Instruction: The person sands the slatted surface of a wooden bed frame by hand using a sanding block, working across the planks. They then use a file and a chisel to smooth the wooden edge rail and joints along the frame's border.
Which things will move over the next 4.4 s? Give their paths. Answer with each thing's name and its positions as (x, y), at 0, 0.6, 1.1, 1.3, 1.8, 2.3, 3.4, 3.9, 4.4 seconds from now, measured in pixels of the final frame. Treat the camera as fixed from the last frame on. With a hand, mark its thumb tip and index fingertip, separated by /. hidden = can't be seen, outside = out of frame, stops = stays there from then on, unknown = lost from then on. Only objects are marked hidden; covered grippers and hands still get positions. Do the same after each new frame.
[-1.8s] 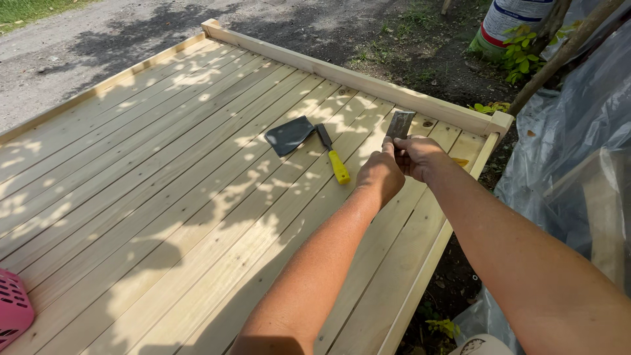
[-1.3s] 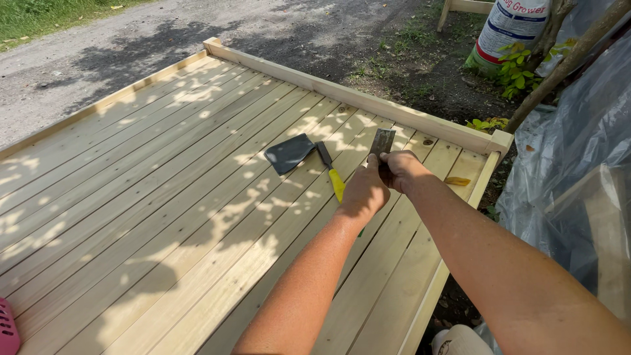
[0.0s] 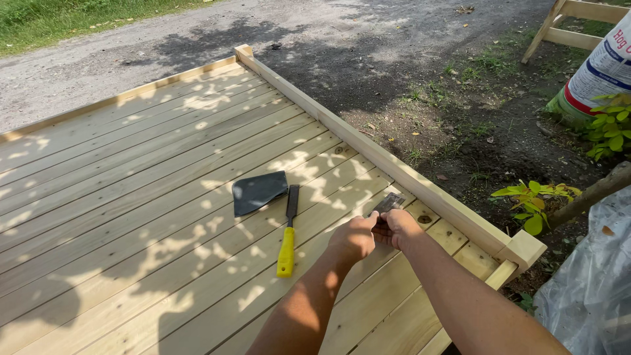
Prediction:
green-handled wide chisel: (375, 218) (386, 219) (388, 215) (387, 214) (388, 212) (385, 212) (379, 206) (376, 205) (372, 207)
left hand: (367, 233)/(375, 213) (379, 230)/(379, 231) (387, 215)/(380, 225) (385, 217)/(380, 225) (383, 218)/(380, 225) (381, 215)/(378, 225) (373, 210)/(371, 218) (363, 215)/(370, 207) (363, 214)/(369, 208)
right hand: (381, 211)/(372, 214) (396, 215)/(387, 221) (398, 212)/(389, 220) (396, 213)/(389, 221) (397, 212)/(388, 220) (394, 213)/(386, 220) (388, 206)/(378, 214) (385, 207)/(375, 215) (382, 206)/(372, 214)

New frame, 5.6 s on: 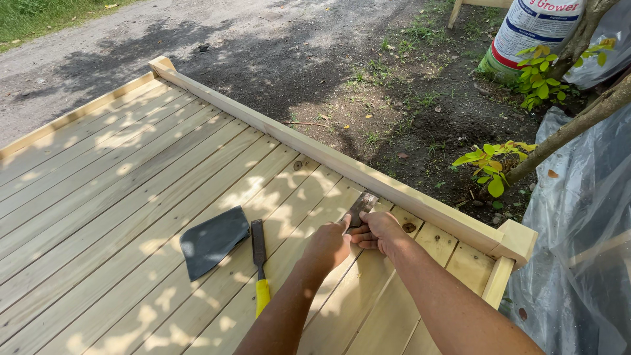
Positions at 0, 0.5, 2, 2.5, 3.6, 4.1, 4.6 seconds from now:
green-handled wide chisel: (352, 219) (344, 229) (349, 221) (352, 219) (357, 224) (405, 247) (430, 242)
left hand: (346, 240)/(347, 217) (336, 255)/(337, 233) (339, 247)/(343, 226) (344, 243)/(346, 221) (354, 253)/(349, 231) (385, 248)/(379, 235) (393, 240)/(391, 213)
right hand: (362, 212)/(354, 224) (358, 218)/(350, 231) (365, 211)/(356, 224) (368, 211)/(356, 222) (370, 214)/(361, 228) (388, 242)/(405, 222) (408, 242)/(419, 226)

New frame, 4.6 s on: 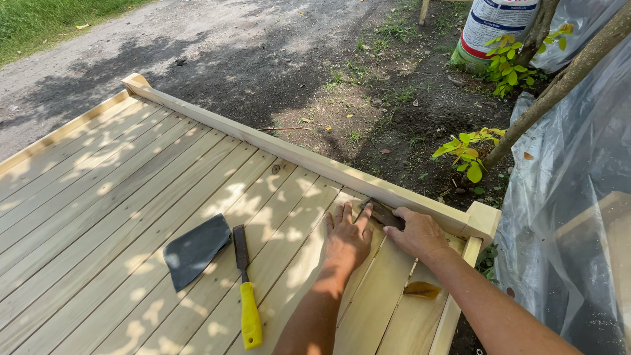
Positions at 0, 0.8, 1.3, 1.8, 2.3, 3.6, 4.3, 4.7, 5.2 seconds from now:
green-handled wide chisel: (406, 228) (412, 227) (408, 225) (399, 222) (401, 223) (376, 244) (350, 236) (346, 227) (344, 224)
left hand: (371, 229)/(368, 204) (372, 229)/(369, 203) (373, 229)/(369, 204) (372, 231)/(371, 206) (371, 233)/(370, 207) (355, 235)/(350, 213) (350, 257)/(343, 238) (341, 254)/(342, 247) (339, 245)/(340, 237)
right hand: (386, 229)/(396, 214) (385, 226)/(394, 211) (383, 225)/(390, 210) (377, 221)/(385, 212) (380, 224)/(387, 211) (355, 228)/(372, 215) (351, 217)/(351, 225) (352, 215)/(347, 227) (351, 211)/(347, 224)

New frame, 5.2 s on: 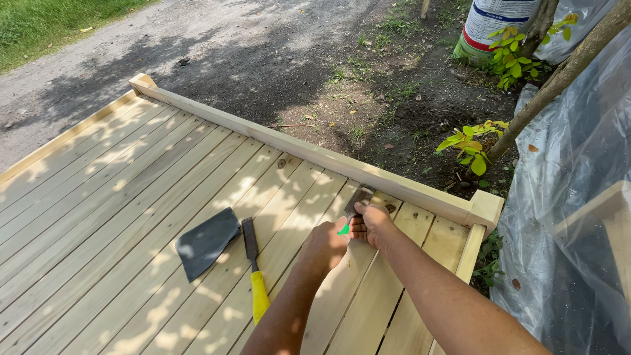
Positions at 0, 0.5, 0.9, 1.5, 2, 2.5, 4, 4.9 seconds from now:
green-handled wide chisel: (350, 215) (345, 213) (339, 213) stops
left hand: (346, 234)/(346, 227) (340, 233)/(338, 221) (333, 233)/(332, 215) (329, 229)/(330, 221) (329, 227)/(328, 215) stops
right hand: (357, 203)/(353, 216) (354, 203)/(348, 214) (348, 200)/(343, 212) stops

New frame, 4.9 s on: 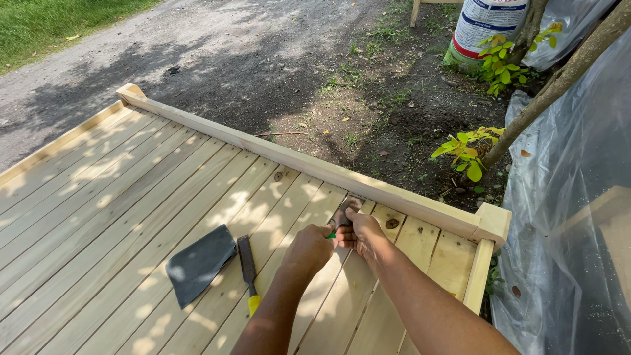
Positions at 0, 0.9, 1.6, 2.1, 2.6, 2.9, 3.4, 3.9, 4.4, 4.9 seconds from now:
left hand: (334, 240)/(333, 228) (334, 241)/(332, 229) (337, 243)/(333, 229) (335, 242)/(335, 228) (336, 243)/(335, 233) (336, 242)/(334, 240) (339, 240)/(335, 243) (336, 247)/(333, 233) (334, 251)/(337, 235) (339, 242)/(334, 241)

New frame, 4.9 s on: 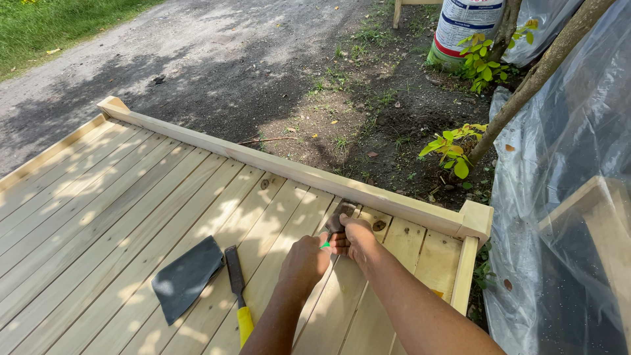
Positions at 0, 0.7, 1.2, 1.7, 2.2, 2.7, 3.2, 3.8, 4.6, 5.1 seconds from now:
green-handled wide chisel: (332, 230) (331, 231) (333, 234) (331, 232) (333, 233) (335, 235) (337, 232) (336, 245) (369, 248) (402, 239)
left hand: (328, 243)/(324, 244) (326, 248)/(325, 238) (328, 252)/(328, 243) (325, 250)/(325, 238) (330, 253)/(326, 239) (327, 259)/(327, 243) (332, 256)/(332, 249) (340, 265)/(328, 243) (363, 255)/(361, 247) (347, 232)/(335, 214)
right hand: (344, 211)/(334, 226) (344, 215)/(334, 229) (345, 218)/(336, 229) (343, 217)/(334, 231) (344, 218)/(337, 232) (346, 220)/(337, 236) (347, 218)/(340, 233) (339, 216)/(335, 227) (346, 225)/(355, 230) (369, 232)/(377, 212)

